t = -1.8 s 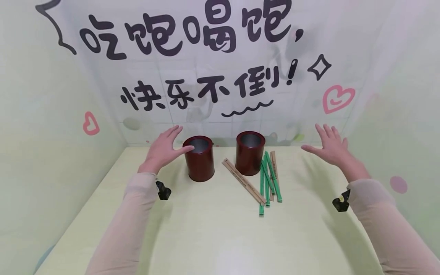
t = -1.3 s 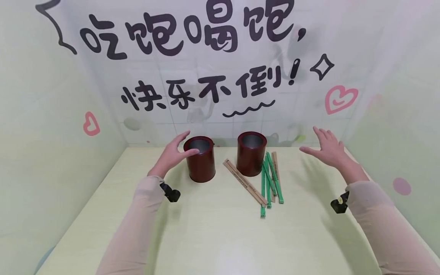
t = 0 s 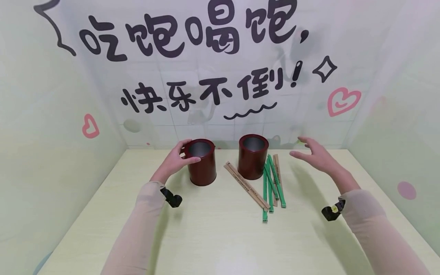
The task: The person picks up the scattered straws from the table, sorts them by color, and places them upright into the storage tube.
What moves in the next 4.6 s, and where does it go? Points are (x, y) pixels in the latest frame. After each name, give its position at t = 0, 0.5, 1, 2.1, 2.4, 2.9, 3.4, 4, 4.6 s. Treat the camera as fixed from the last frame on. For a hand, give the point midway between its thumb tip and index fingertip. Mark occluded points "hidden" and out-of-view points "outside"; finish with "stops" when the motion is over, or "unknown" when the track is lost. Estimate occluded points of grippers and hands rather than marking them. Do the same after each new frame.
brown paper-wrapped straw: (247, 185) (247, 185) (247, 185) (247, 185) (248, 185) (246, 185) (246, 172) (238, 140) (218, 120)
right hand: (288, 145) (282, 155) (273, 166) (251, 185) (249, 190) (248, 190) (249, 181) (237, 156) (212, 139)

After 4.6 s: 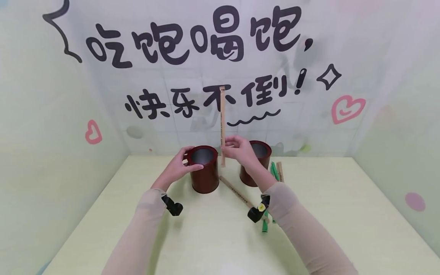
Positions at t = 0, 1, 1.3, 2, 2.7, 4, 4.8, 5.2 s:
brown paper-wrapped straw: (223, 127) (214, 151) (209, 154) stops
brown paper-wrapped straw: (242, 198) (242, 198) (242, 198) (242, 198) (242, 198) (248, 196) (247, 178) (240, 165)
right hand: (216, 145) (203, 141) (211, 140) (230, 160) (240, 185) (247, 204) (248, 189) (241, 179)

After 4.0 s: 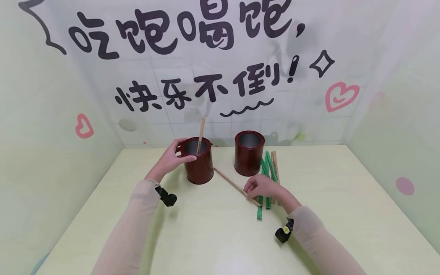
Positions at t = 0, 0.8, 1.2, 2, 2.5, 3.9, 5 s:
brown paper-wrapped straw: (237, 187) (238, 169) (231, 156) (211, 122) (206, 112) (201, 145) (201, 145)
right hand: (240, 195) (241, 180) (234, 171) (207, 142) (199, 132) (234, 134) (270, 150)

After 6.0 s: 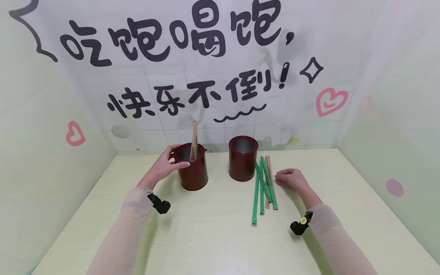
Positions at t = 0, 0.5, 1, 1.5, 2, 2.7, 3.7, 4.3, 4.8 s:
green paper-wrapped straw: (263, 182) (263, 182) (263, 182) (263, 182) (263, 183) (263, 185) (267, 140) (262, 124) (259, 122)
left hand: (178, 153) (180, 139) (214, 135) (235, 143) (233, 147) (231, 150) (229, 154) stops
right hand: (269, 175) (269, 175) (266, 175) (263, 177) (258, 182) (258, 185) (262, 153) (254, 140) (247, 137)

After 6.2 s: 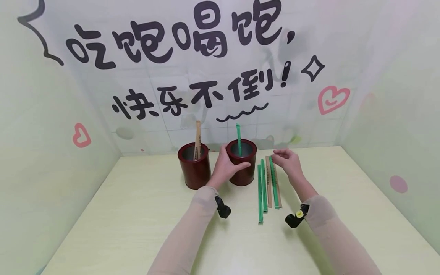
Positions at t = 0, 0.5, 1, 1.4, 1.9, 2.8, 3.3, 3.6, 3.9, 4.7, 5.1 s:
green paper-wrapped straw: (264, 186) (264, 186) (264, 186) (263, 185) (265, 186) (273, 169) (282, 139) (278, 126) (277, 120) (245, 146) (245, 146)
right hand: (266, 154) (264, 165) (259, 178) (259, 184) (259, 185) (266, 170) (273, 143) (269, 131) (267, 125) (259, 148) (255, 166)

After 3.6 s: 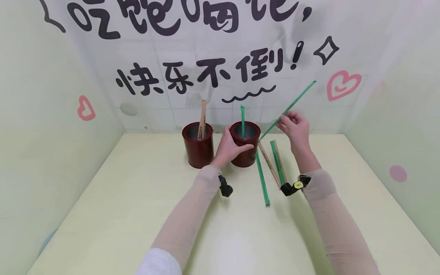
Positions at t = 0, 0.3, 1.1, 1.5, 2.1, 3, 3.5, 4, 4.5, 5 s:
green paper-wrapped straw: (287, 111) (286, 104) (251, 129) stops
green paper-wrapped straw: (262, 177) (262, 177) (262, 177) (262, 177) (263, 175) (275, 139) (283, 104) (253, 130) stops
right hand: (276, 116) (275, 109) (264, 133) (259, 151) (255, 171) (269, 137) (273, 106) (264, 117) (275, 133) (274, 151)

